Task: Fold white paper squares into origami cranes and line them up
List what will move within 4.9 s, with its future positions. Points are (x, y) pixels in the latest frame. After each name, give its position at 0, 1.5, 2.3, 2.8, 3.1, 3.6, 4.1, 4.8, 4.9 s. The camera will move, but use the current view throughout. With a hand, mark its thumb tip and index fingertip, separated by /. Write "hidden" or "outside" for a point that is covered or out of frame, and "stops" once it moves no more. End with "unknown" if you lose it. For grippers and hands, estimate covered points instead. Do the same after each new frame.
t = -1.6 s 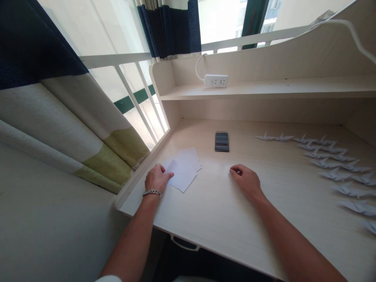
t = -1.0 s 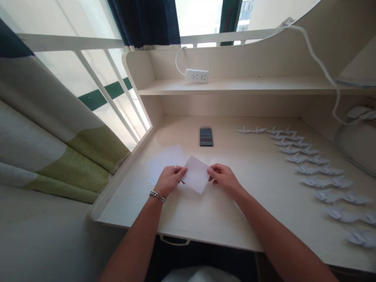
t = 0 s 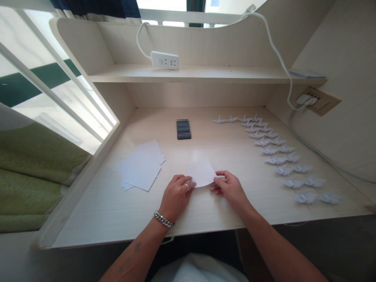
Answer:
white paper square: (201, 175) (195, 177) (195, 175) stops
left hand: (193, 187)/(197, 185) (182, 182)/(189, 182) (189, 183)/(190, 182) (187, 172)/(185, 175) (185, 172)/(182, 169) stops
right hand: (213, 178)/(214, 175) (204, 161)/(201, 158) (208, 182)/(202, 181) (203, 171)/(203, 171) (203, 170)/(204, 167) (202, 169)/(206, 168) (203, 169)/(207, 170) stops

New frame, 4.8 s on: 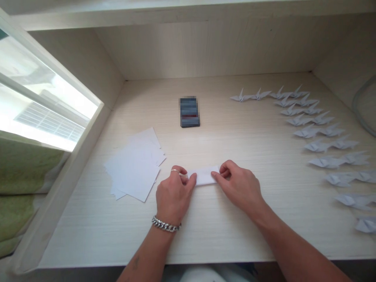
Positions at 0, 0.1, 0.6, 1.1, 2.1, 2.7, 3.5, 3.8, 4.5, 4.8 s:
white paper square: (203, 177) (204, 177) (203, 177) (204, 177) (205, 176) (205, 177) (204, 178) (203, 178) (207, 179) (212, 182)
left hand: (192, 175)/(185, 176) (193, 175)/(186, 175) (193, 175)/(185, 175) (193, 175)/(186, 176) (195, 174)/(186, 176) (196, 174)/(187, 177) (195, 175)/(185, 174) (195, 175)/(188, 174) (197, 181)/(192, 174) (207, 191)/(205, 183)
right hand: (216, 173)/(221, 175) (216, 173)/(221, 175) (216, 172)/(221, 174) (216, 172)/(221, 175) (216, 173)/(221, 174) (216, 172)/(222, 175) (217, 173)/(222, 173) (216, 176)/(212, 173) (210, 206)/(212, 181) (217, 204)/(215, 184)

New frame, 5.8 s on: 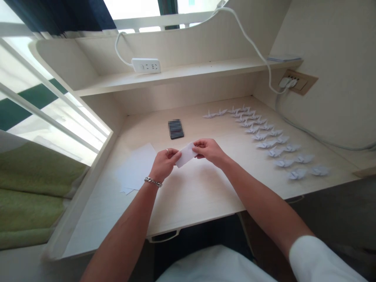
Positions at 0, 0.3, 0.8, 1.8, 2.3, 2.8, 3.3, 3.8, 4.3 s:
white paper square: (186, 154) (182, 149) (182, 151) (181, 149) (181, 147) (183, 158) (184, 162) (185, 165) (183, 162)
right hand: (192, 149)/(191, 147) (185, 144)/(186, 142) (185, 145)/(184, 147) (185, 151)/(182, 151) (182, 153)/(183, 151) (182, 152)/(184, 151) (184, 156)/(184, 157) (187, 158)/(186, 161) (189, 153)/(189, 156)

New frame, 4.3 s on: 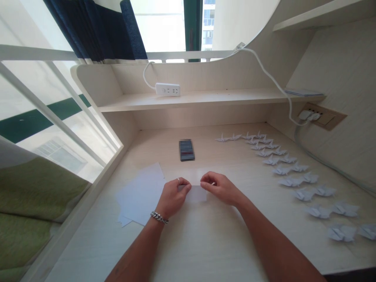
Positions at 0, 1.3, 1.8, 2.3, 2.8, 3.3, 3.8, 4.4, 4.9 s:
white paper square: (196, 193) (192, 184) (196, 180) (194, 184) (196, 182) (191, 195) (189, 199) stops
left hand: (189, 185)/(191, 188) (185, 178)/(183, 185) (188, 177)/(186, 179) (192, 183)/(192, 183) (195, 185)/(193, 181) (196, 188)/(196, 188) (195, 190)/(195, 188) (194, 189)/(194, 191) (193, 191)/(195, 194)
right hand: (204, 183)/(203, 186) (205, 179)/(205, 174) (198, 177)/(197, 184) (202, 176)/(201, 176) (205, 174)/(208, 175) (198, 187)/(199, 187) (200, 190)/(198, 187) (203, 192)/(200, 187) (204, 191)/(202, 187)

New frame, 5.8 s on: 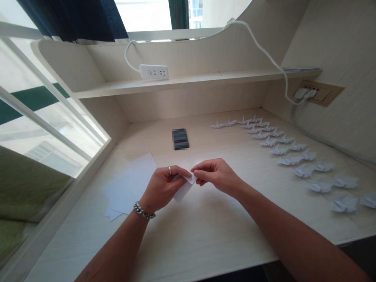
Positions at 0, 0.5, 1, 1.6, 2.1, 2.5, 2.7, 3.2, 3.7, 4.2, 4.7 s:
white paper square: (184, 187) (185, 187) (183, 184) (182, 186) (181, 185) (181, 184) (182, 184) (180, 182) stops
left hand: (189, 177)/(190, 178) (190, 178)/(193, 179) (186, 173)/(189, 167) (191, 178)/(190, 175) (183, 169)/(187, 165) (187, 171)/(187, 168) (189, 174)/(188, 171) (181, 163)/(182, 163) (189, 172)/(186, 168) (186, 170)/(184, 168) (186, 168)/(186, 171)

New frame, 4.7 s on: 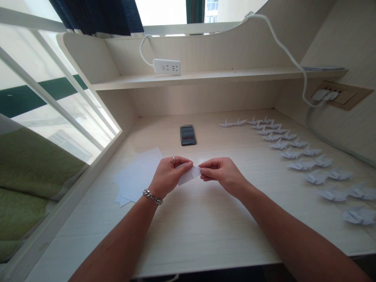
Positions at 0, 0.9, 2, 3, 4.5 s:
left hand: (194, 163)/(193, 166) (192, 167)/(194, 166) (197, 174)/(195, 172) (198, 168)/(195, 174) (198, 172)/(197, 177)
right hand: (199, 170)/(198, 168) (198, 171)/(198, 173) (198, 173)/(198, 174) (203, 161)/(200, 166) (199, 169)/(201, 179)

